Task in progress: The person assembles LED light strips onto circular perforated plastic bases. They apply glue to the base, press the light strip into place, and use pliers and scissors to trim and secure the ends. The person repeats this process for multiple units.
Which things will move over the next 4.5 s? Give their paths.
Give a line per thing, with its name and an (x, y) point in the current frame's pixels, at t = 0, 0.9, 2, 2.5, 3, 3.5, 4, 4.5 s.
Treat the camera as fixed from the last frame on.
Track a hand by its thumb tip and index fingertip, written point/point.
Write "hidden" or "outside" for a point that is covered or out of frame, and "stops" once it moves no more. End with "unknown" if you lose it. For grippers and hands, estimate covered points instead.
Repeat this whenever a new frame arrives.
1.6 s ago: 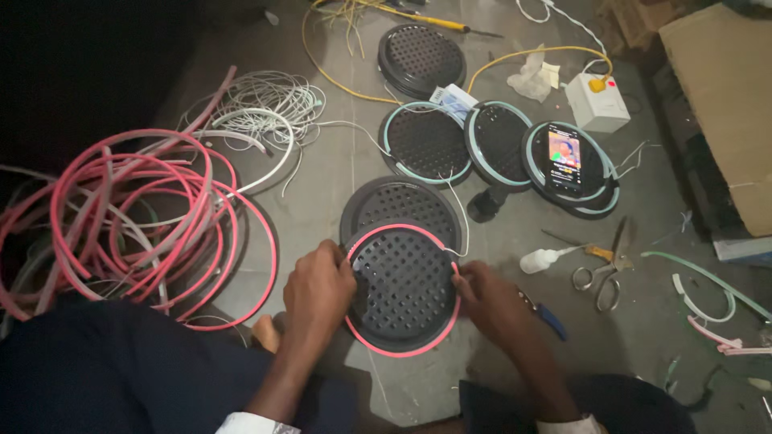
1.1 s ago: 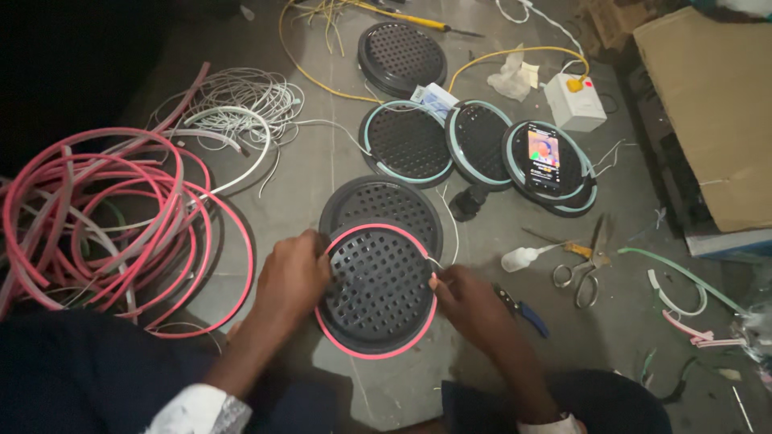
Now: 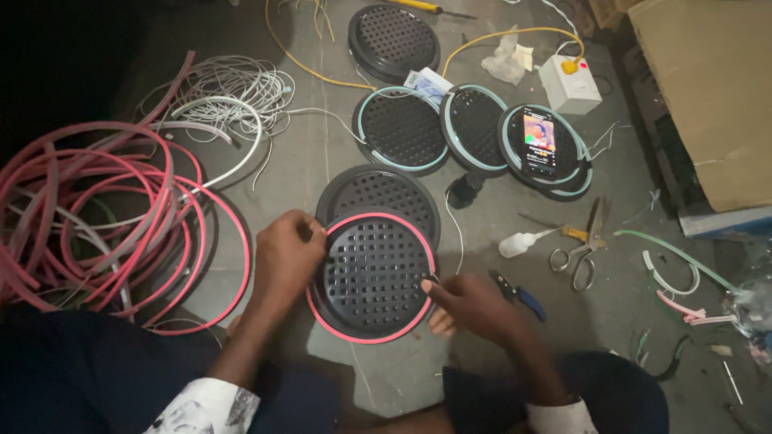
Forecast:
small white glue bottle with long nozzle: (519, 244) (521, 248) (488, 215) (433, 217) (446, 237) (455, 237) (442, 233) (437, 232)
left hand: (319, 227)/(314, 225) (333, 221)/(328, 217) (338, 269)/(320, 230) (343, 224)/(343, 215) (345, 219)/(353, 210) (343, 232)/(352, 218) (343, 225)/(352, 219) (345, 220)/(352, 217)
right hand: (425, 283)/(431, 310) (502, 253)/(510, 245) (478, 238)/(479, 217) (433, 237)/(440, 216) (452, 255)/(457, 228) (466, 251)/(467, 228) (462, 250)/(457, 224) (457, 247)/(452, 224)

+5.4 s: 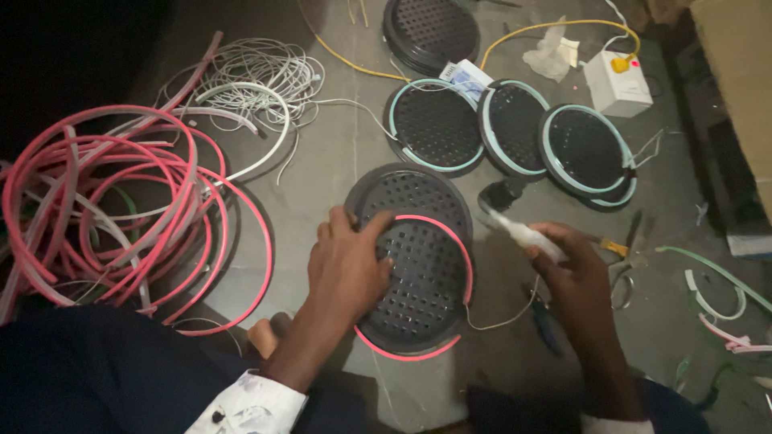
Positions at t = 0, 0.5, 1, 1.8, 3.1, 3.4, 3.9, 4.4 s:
small white glue bottle with long nozzle: (528, 237) (530, 239) (527, 241) (527, 241) (527, 241) (529, 244) (533, 242) (510, 242)
left hand: (387, 265)/(390, 212) (391, 290)/(387, 214) (390, 287)/(372, 207) (395, 269)/(370, 224) (374, 252)/(389, 219) (373, 253)/(386, 222) (374, 246)/(385, 225) (372, 246)/(385, 223)
right hand: (531, 252)/(535, 230) (523, 247)/(544, 233) (535, 266)/(547, 278) (471, 277)/(484, 312) (523, 279)/(547, 300) (518, 252)/(526, 236) (545, 236)/(533, 223) (521, 265)/(516, 232)

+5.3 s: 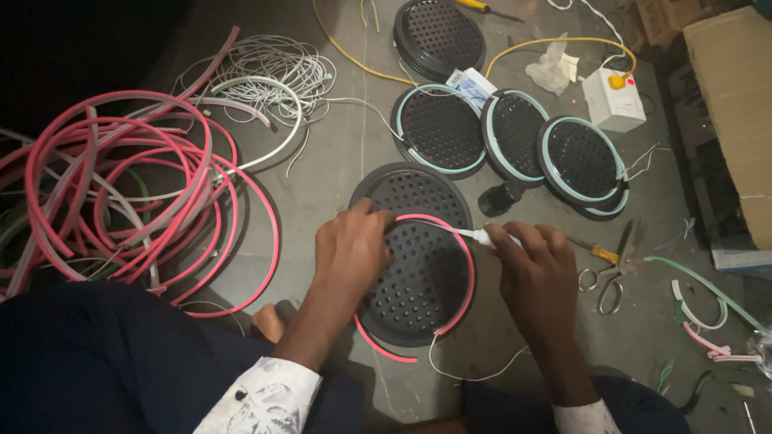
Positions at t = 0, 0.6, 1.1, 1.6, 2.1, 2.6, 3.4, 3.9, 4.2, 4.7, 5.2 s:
small white glue bottle with long nozzle: (487, 237) (480, 237) (478, 235) (478, 234) (519, 237) (542, 247) (535, 250) stops
left hand: (378, 246)/(386, 225) (377, 242)/(386, 223) (376, 240)/(388, 223) (378, 242)/(388, 223) (380, 243)/(392, 217) (394, 283)/(390, 218) (393, 285)/(351, 251) (399, 259)/(385, 216) (405, 250)/(404, 207) (389, 231)/(395, 223) (385, 235)/(400, 221)
right hand: (502, 249)/(490, 225) (496, 249)/(488, 228) (496, 246)/(487, 226) (495, 245)/(487, 225) (521, 249)/(525, 229) (536, 251)/(557, 240) (465, 267)/(475, 261) (455, 300)/(455, 338) (452, 302)/(456, 343) (465, 250)/(457, 232) (463, 256)/(441, 228)

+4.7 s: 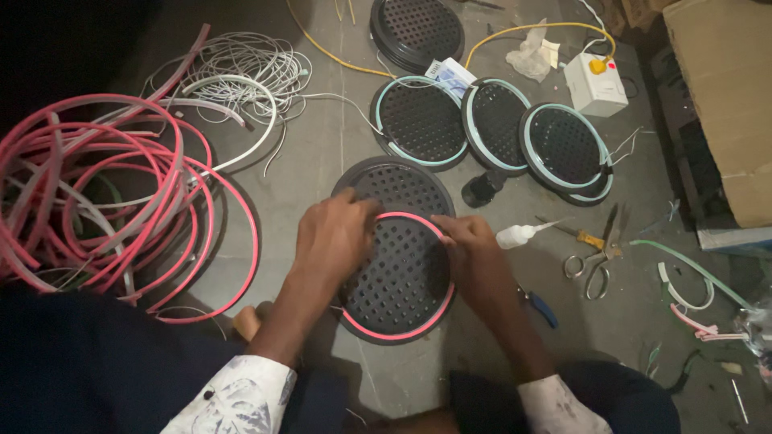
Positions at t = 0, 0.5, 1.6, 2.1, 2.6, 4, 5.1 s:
small white glue bottle with long nozzle: (516, 235) (516, 235) (520, 229) (485, 241) (482, 244) (481, 241) (521, 232)
left hand: (369, 222)/(375, 214) (366, 227)/(379, 212) (369, 243)/(385, 209) (384, 244)/(380, 216) (382, 245)/(381, 213) (382, 246)/(381, 215) (365, 241)/(368, 213)
right hand: (446, 238)/(437, 221) (444, 245)/(420, 217) (510, 231)/(517, 230) (485, 259)/(494, 228) (493, 263)/(489, 235) (499, 255)/(488, 232) (514, 236)/(532, 226)

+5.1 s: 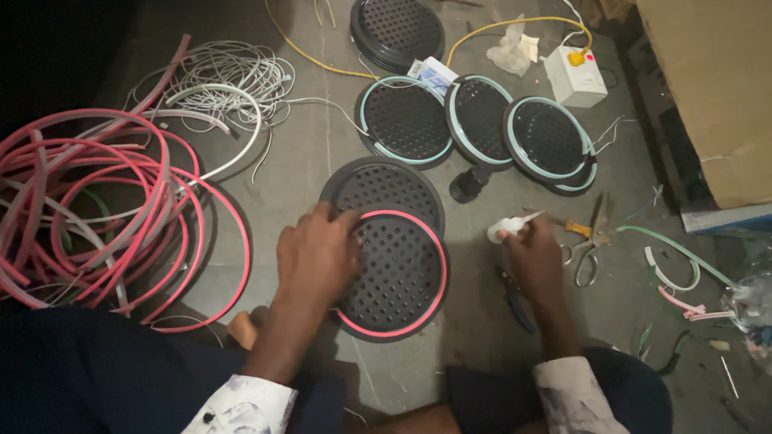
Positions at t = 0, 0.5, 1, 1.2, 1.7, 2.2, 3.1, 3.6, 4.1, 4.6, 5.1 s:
small white glue bottle with long nozzle: (508, 227) (503, 231) (503, 231) (503, 231) (503, 231) (503, 232) (481, 252) (469, 255) (462, 251) (478, 250) (530, 218)
left hand: (355, 244)/(356, 216) (365, 232)/(352, 214) (374, 219)/(363, 211) (376, 222)/(364, 217) (376, 220)/(363, 216) (374, 221)/(378, 215) (385, 256)/(382, 218) (385, 260)/(382, 214) stops
right hand: (503, 231)/(520, 220) (516, 242)/(531, 258) (413, 225)/(415, 216) (412, 225)/(417, 216) (427, 230)/(434, 216) (504, 244)/(521, 226) (485, 266)/(491, 242) (484, 274)/(484, 246) (479, 268)/(473, 240) (494, 267)/(490, 240) (525, 230)/(536, 215)

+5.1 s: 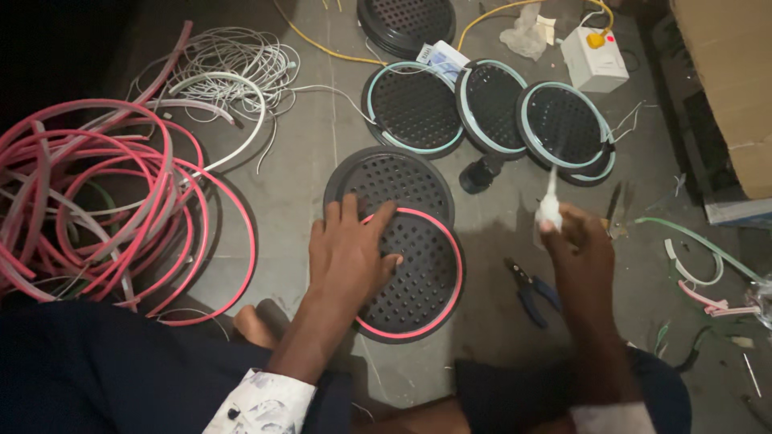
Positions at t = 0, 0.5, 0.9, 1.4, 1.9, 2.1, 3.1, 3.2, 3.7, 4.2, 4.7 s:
black perforated round plastic base: (403, 276) (402, 275) (401, 276) (398, 272) (398, 271) (400, 273) (388, 269) stops
pink LED strip ring with white wire: (413, 211) (412, 211) (408, 211) (405, 204) (400, 200) (401, 203) (394, 194) (395, 199) (396, 205) stops
small white glue bottle with long nozzle: (549, 213) (529, 214) stops
left hand: (395, 261)/(390, 204) (394, 261)/(388, 203) (372, 246)/(346, 202) (360, 242)/(332, 233) (338, 178)/(332, 177) (337, 252)/(311, 250) (343, 228)/(323, 221) (346, 216)/(329, 210) (367, 211)/(364, 202) (365, 211)/(358, 201) (361, 228)/(331, 212)
right hand: (542, 226)/(554, 210) (524, 226)/(544, 212) (517, 245)/(528, 242) (456, 272)/(458, 274) (457, 283)/(461, 310) (462, 259)/(468, 262) (422, 212)/(422, 199) (420, 213)/(420, 201) (420, 215)/(419, 204) (442, 207)/(436, 193) (450, 244)/(449, 238)

